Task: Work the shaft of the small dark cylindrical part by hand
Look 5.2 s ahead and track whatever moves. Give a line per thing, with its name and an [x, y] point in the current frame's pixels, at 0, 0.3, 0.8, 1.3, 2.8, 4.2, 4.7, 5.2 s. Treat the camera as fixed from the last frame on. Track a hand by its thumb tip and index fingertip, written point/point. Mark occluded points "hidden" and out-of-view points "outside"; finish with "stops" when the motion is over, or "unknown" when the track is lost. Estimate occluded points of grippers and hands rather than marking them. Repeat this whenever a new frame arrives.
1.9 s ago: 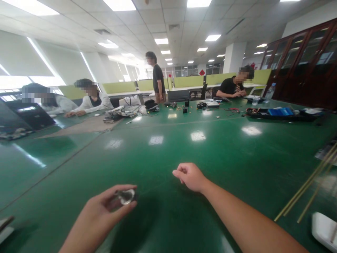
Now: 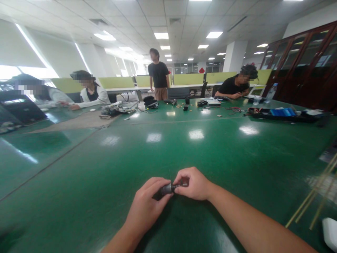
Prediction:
small dark cylindrical part with shaft: [166, 190] [167, 189] [167, 188] [166, 188] [155, 180] hidden hidden hidden
left hand: [169, 191]/[171, 184] [169, 191]/[170, 183] [169, 191]/[171, 183] [168, 191]/[169, 183] [160, 185]/[156, 176] unknown
right hand: [175, 192]/[174, 188] [176, 191]/[175, 187] [177, 190]/[177, 187] [177, 191]/[178, 186] [178, 181]/[182, 177] [177, 177]/[179, 176] [177, 177]/[179, 175] [180, 184]/[174, 182]

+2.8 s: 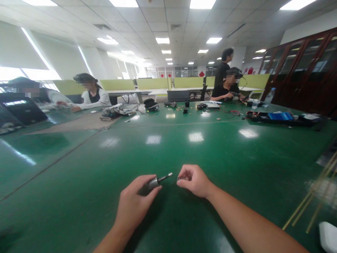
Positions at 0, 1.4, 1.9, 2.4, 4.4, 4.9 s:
right hand: [177, 184]/[181, 180] [176, 180]/[178, 178] [176, 180]/[178, 178] [179, 187]/[173, 185] [180, 181]/[174, 180] [180, 181]/[174, 180]

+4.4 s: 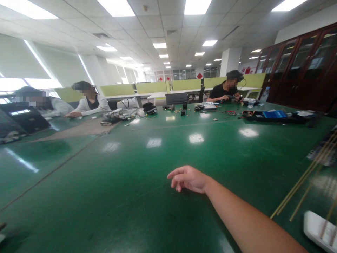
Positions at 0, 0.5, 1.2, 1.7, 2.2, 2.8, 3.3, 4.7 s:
small dark cylindrical part with shaft: hidden hidden [154, 179] [158, 185] [160, 187] [162, 186] [161, 186] [159, 185]
right hand: [174, 180]/[169, 179] [174, 180]/[169, 179] [172, 180]/[170, 173] [169, 192]/[166, 180] [168, 193]/[166, 184] [168, 188]/[167, 186] [169, 188]/[168, 186] [171, 186]/[172, 185]

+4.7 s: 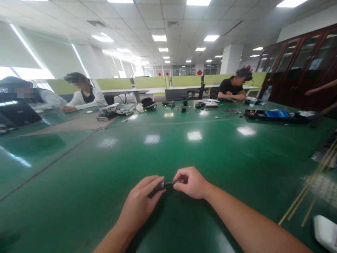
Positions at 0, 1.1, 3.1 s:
tiny metal ring: hidden [177, 177] [181, 192]
left hand: [162, 190]/[164, 179] [158, 186]/[158, 177] [171, 224]/[174, 199]
right hand: [174, 187]/[174, 185] [175, 182]/[177, 180] [187, 201]/[178, 192]

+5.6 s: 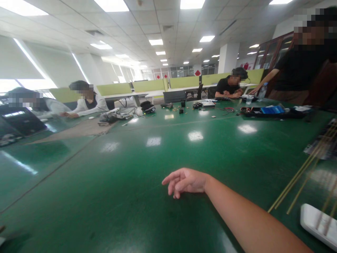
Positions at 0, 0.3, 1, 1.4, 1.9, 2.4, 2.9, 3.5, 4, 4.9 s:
right hand: [176, 190]/[164, 185] [171, 175]/[171, 169] [174, 185]/[168, 174] [170, 185]/[168, 177] [170, 182]/[170, 181] stops

